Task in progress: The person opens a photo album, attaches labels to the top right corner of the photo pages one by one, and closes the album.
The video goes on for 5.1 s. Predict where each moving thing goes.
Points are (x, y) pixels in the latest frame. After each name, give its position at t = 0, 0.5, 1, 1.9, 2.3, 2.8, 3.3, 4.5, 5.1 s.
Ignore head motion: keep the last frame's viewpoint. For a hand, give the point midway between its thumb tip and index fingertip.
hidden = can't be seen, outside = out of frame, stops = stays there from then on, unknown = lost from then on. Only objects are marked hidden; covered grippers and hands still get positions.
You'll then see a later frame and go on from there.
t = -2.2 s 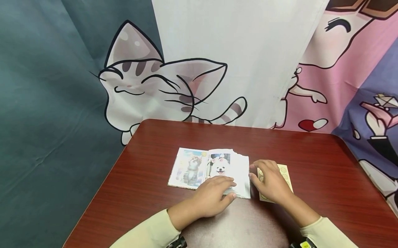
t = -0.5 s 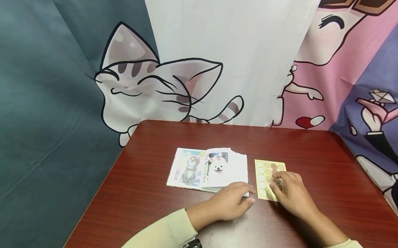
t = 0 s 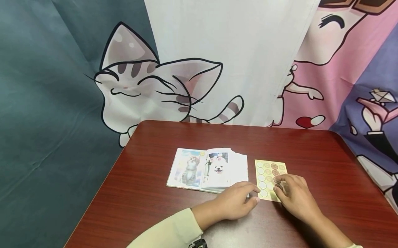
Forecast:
yellow sticker sheet: (271, 180) (271, 180) (271, 180) (271, 180) (271, 181) (268, 182) (267, 181) (268, 185) (267, 189)
left hand: (260, 197) (263, 197) (262, 193) (261, 186) (261, 183) (263, 183) (262, 184) (262, 189) (260, 188)

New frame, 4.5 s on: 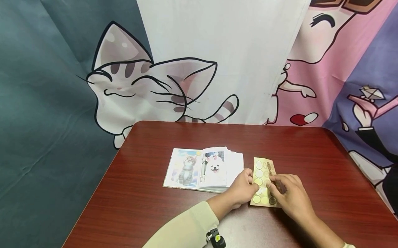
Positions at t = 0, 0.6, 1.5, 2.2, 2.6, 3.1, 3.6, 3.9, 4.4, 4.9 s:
yellow sticker sheet: (264, 183) (263, 186) (263, 186) (266, 185) (268, 185) (270, 187) stops
small round gold sticker: hidden hidden (268, 183) (271, 183) (271, 183) (273, 182) (274, 181) (275, 180) stops
left hand: (258, 186) (256, 186) (257, 184) (257, 180) (258, 183) (260, 186) (259, 187) (261, 189) (250, 184) (233, 185)
right hand: (270, 184) (270, 185) (271, 190) (274, 188) (275, 188) (276, 186) (277, 185) (277, 184) stops

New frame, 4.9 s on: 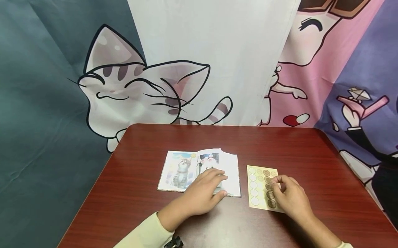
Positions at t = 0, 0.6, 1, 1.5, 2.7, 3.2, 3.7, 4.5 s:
small round gold sticker: (271, 180) (268, 180) (264, 178) (259, 175) (248, 165) (245, 163) (242, 161) (237, 159)
left hand: (227, 186) (219, 191) (219, 195) (220, 199) unknown
right hand: (273, 183) (272, 182) (268, 181) (263, 177) (253, 166) (249, 164) (246, 162) (241, 159)

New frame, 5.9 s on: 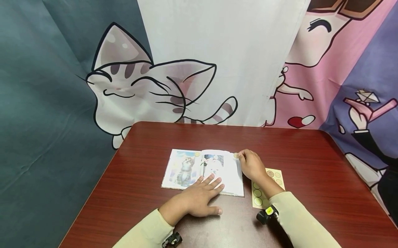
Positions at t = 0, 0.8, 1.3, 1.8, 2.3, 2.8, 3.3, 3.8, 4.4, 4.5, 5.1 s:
small round gold sticker: (236, 156) (233, 152) (231, 152) (227, 151) (225, 151) (223, 151) stops
right hand: (240, 156) (236, 153) (234, 152) (231, 152) (228, 152) (225, 152) (225, 153) (223, 151) (225, 154) (226, 155) (228, 172)

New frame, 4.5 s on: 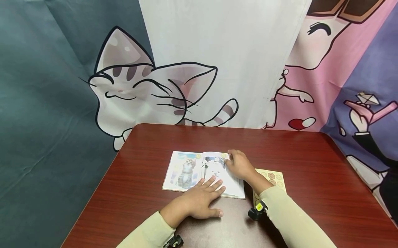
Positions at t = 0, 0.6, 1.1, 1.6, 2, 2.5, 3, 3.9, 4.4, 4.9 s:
right hand: (227, 156) (229, 173) (228, 188) stops

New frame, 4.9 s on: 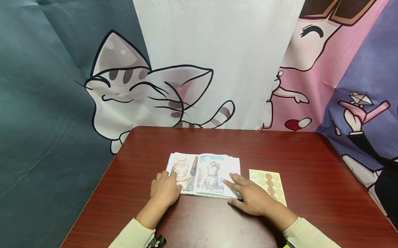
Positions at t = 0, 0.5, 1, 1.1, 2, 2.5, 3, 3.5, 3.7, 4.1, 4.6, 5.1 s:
yellow sticker sheet: (269, 187) (269, 187) (269, 187) (269, 187) (269, 187) (269, 187) (269, 187) (269, 187) (269, 187) (269, 187) (269, 187) (261, 191)
left hand: (177, 183) (177, 184) (187, 179) (195, 178) (220, 183) (230, 188) (241, 190) (246, 193) (248, 194) (253, 195) (254, 192) (253, 188)
right hand: (226, 191) (227, 192) (228, 190) (229, 190) (246, 190) (256, 190) (263, 188) (267, 188) stops

